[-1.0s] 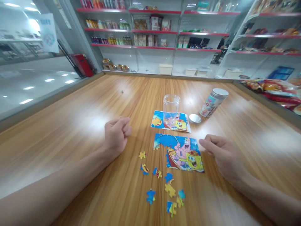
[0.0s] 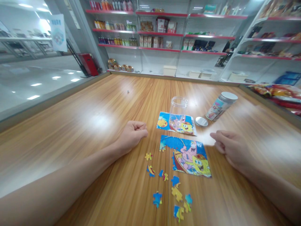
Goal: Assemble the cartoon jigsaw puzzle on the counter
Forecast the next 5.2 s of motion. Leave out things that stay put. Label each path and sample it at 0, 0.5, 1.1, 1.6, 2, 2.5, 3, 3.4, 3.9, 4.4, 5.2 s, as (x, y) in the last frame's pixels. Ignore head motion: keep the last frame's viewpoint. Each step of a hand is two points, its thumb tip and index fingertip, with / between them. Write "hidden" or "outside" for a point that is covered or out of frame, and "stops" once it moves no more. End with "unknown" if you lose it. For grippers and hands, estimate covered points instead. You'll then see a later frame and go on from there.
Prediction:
left hand: (147, 135)/(135, 136) (143, 153)/(143, 152) (147, 149)/(152, 152) (147, 149)/(155, 149) (147, 149)/(157, 147) (144, 145)/(134, 140) (147, 141)/(134, 138) (139, 154)/(142, 157) (142, 154)/(147, 159) (142, 129)/(135, 129) (148, 162)/(153, 169)
right hand: (210, 132)/(222, 145) (186, 150)/(199, 161) (180, 157)/(178, 159) (164, 172)/(160, 152) (169, 162)/(168, 152) (180, 159)/(190, 170) unknown

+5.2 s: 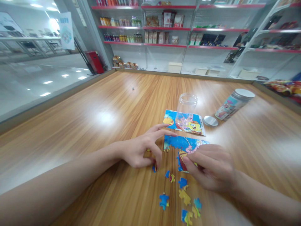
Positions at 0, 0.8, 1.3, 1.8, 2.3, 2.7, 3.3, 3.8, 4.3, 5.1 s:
blue puzzle piece with yellow-orange curved band: (155, 167) (154, 160) (150, 158) (147, 157) hidden hidden hidden hidden hidden hidden
blue, red and yellow puzzle piece: (170, 176) (170, 176) (167, 176) (154, 160) (154, 160) (154, 160) (154, 160) (154, 160) (154, 160) hidden
mostly blue puzzle piece with orange tip: (183, 183) (183, 183) (183, 183) (183, 183) (181, 187) (180, 183) (172, 177) (167, 165) (167, 159) (167, 158)
partly assembled SpongeBob puzzle: (188, 149) (188, 149) (188, 149) (188, 149) (188, 149) (188, 149) (188, 149) (188, 149) (188, 149) (192, 142)
left hand: (154, 162)/(160, 169) (154, 166)/(164, 163) (164, 171)/(167, 173) (153, 148)/(162, 148) (169, 189)/(182, 184) (172, 182)/(183, 178) (171, 187)/(175, 169) (165, 169)/(170, 161) (166, 163)/(171, 149) (166, 162)/(170, 150)
right hand: (187, 159)/(186, 164) (196, 155)/(199, 167) (188, 157)/(191, 166) (193, 152)/(187, 153) (188, 154)/(197, 168) (189, 154)/(199, 169) (189, 155)/(202, 170) (189, 155)/(203, 171) (177, 162)/(174, 161) (170, 162)/(172, 161)

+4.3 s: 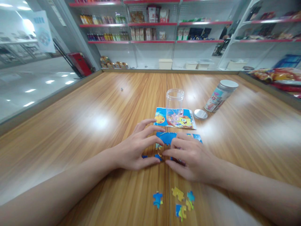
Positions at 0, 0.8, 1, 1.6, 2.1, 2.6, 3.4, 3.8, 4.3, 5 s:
partly assembled SpongeBob puzzle: (172, 139) (182, 137) (182, 137) (173, 139) (173, 138) (173, 138) (182, 138) (185, 136) stops
left hand: (158, 160)/(163, 147) (159, 160)/(162, 148) (157, 159)/(164, 150) (157, 159)/(166, 151) (159, 159)/(164, 152) (156, 158)/(165, 151) (158, 153)/(165, 152) (157, 153)/(164, 153) (160, 154)/(164, 153) (161, 154)/(164, 153)
right hand: (169, 159)/(167, 158) (163, 159)/(165, 158) (165, 158)/(166, 159) (166, 158)/(167, 156) (165, 158)/(166, 158) (171, 155)/(165, 151) (164, 159)/(168, 162) (166, 153)/(167, 157) (162, 159)/(170, 156) (160, 162)/(170, 157)

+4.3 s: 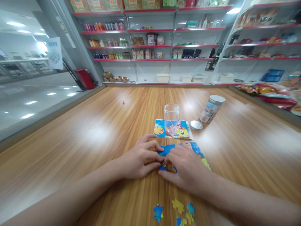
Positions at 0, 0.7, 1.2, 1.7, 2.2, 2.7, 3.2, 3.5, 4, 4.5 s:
right hand: (162, 171)/(169, 167) (160, 173)/(170, 168) (164, 171)/(166, 170) (168, 161)/(163, 164) (168, 167)/(171, 167) (169, 161)/(171, 167) (167, 166)/(170, 165) (167, 169)/(167, 167) stops

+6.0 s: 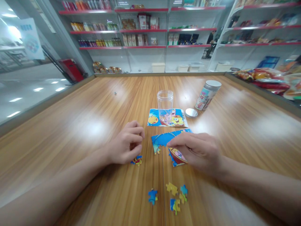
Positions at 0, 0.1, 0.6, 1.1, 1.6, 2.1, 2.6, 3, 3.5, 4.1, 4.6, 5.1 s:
long yellow puzzle piece: (172, 188) (172, 188) (163, 185) (160, 169) (160, 164) (159, 161) (158, 160) stops
partly assembled SpongeBob puzzle: (175, 142) (175, 142) (175, 142) (175, 142) (175, 142) (175, 142) (175, 142) (170, 145) (177, 156) stops
left hand: (142, 145)/(135, 151) (142, 145)/(133, 150) (145, 148)/(152, 148) (147, 150)/(157, 151) (147, 154)/(160, 154) (146, 155)/(160, 156) (146, 154)/(158, 157) (144, 157)/(161, 156) (147, 152)/(159, 158) (147, 153)/(159, 160) stops
right hand: (176, 145)/(171, 148) (176, 149)/(176, 152) (168, 183)/(169, 180) (166, 167)/(163, 168) (162, 172)/(165, 162) (160, 168)/(163, 158) (159, 164)/(160, 157) (172, 143)/(168, 145) (175, 143)/(171, 145) (175, 142)/(171, 143) (175, 142)/(171, 143) (173, 145)/(175, 149)

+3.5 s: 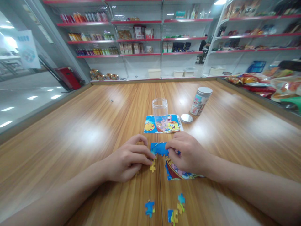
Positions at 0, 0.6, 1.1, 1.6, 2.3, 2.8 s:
half blue, half yellow puzzle piece: (173, 216) (173, 216) (173, 216) (173, 216) (164, 202) (163, 196)
right hand: (172, 149)/(168, 152) (172, 149)/(167, 149) (171, 149)/(167, 149) (169, 151)/(172, 155) (166, 211)/(167, 198) (168, 197)/(164, 194)

